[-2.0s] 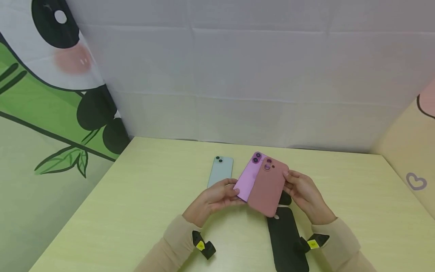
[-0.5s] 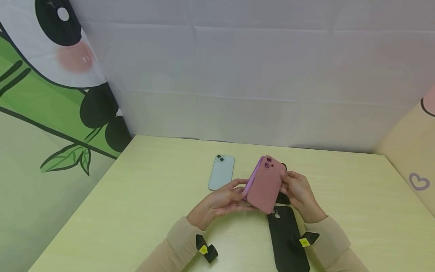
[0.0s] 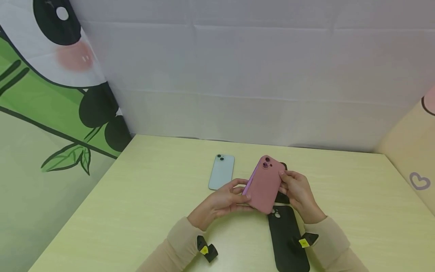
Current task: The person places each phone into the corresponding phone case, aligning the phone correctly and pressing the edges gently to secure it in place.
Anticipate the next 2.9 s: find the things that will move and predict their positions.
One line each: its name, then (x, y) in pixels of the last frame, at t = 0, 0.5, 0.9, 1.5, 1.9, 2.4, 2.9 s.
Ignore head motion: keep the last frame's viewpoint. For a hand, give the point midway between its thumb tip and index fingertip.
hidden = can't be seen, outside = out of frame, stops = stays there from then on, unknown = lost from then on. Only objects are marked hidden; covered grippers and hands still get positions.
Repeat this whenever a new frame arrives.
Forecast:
pink phone case: (264, 184) (263, 184) (261, 186) (258, 192) (255, 198) (252, 196) (249, 197)
left hand: (244, 189) (243, 189) (241, 192) (237, 199) (233, 203) (222, 199) (219, 197)
right hand: (274, 171) (273, 170) (271, 173) (271, 176) (269, 182) (269, 188) (264, 190)

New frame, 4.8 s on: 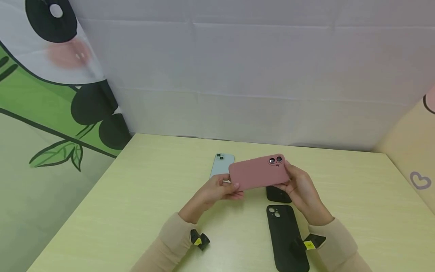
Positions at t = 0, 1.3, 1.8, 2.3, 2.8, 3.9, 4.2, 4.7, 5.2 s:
pink phone case: (259, 172) (243, 185) (225, 211) (230, 207) (236, 200) (233, 208) (236, 207) (237, 217) (237, 205)
left hand: (235, 184) (213, 175) (196, 192) (200, 189) (206, 184) (204, 189) (207, 193) (213, 212) (212, 204)
right hand: (275, 160) (255, 172) (241, 197) (246, 193) (250, 185) (248, 193) (249, 191) (249, 193) (254, 187)

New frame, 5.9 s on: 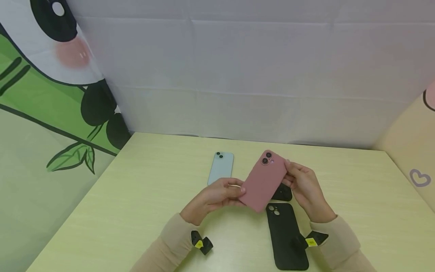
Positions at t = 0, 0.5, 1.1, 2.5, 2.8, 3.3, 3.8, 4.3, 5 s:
pink phone case: (263, 181) (260, 191) (253, 182) (254, 177) (255, 175) (255, 176) (254, 177) (252, 181) (254, 191)
left hand: (241, 190) (243, 191) (236, 182) (234, 156) (237, 155) (237, 157) (241, 158) (240, 167) (242, 174)
right hand: (276, 162) (269, 167) (257, 176) (257, 190) (259, 188) (263, 184) (254, 191) (254, 194) (250, 197)

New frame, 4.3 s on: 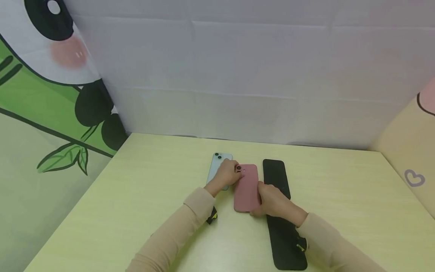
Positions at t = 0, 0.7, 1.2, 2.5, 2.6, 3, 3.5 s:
pink phone case: (246, 188) (247, 199) (247, 199) (250, 196) stops
black phone case: (285, 236) (285, 236) (285, 236) (285, 236) (283, 241) (288, 233) (293, 225)
left hand: (235, 173) (237, 180) (234, 173) (216, 172) (217, 171) (218, 167) (215, 162)
right hand: (247, 202) (243, 205) (246, 204) (268, 218) (268, 218) (269, 207) (283, 200)

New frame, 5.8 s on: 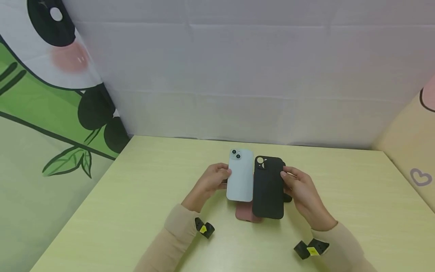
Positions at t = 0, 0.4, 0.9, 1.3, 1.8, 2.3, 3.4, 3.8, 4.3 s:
light blue phone: (240, 175) (241, 181) (240, 187) (239, 188) (240, 189) (243, 185) (245, 194) hidden hidden
black phone case: (268, 187) (264, 187) (261, 190) (258, 191) (256, 191) (258, 185) (258, 186) (255, 191) (245, 204)
left hand: (226, 170) (230, 176) (231, 181) (232, 181) (236, 183) (240, 179) (244, 181) (241, 186) (232, 195)
right hand: (275, 169) (271, 169) (268, 173) (265, 174) (264, 174) (264, 168) (265, 170) (263, 177) (253, 185)

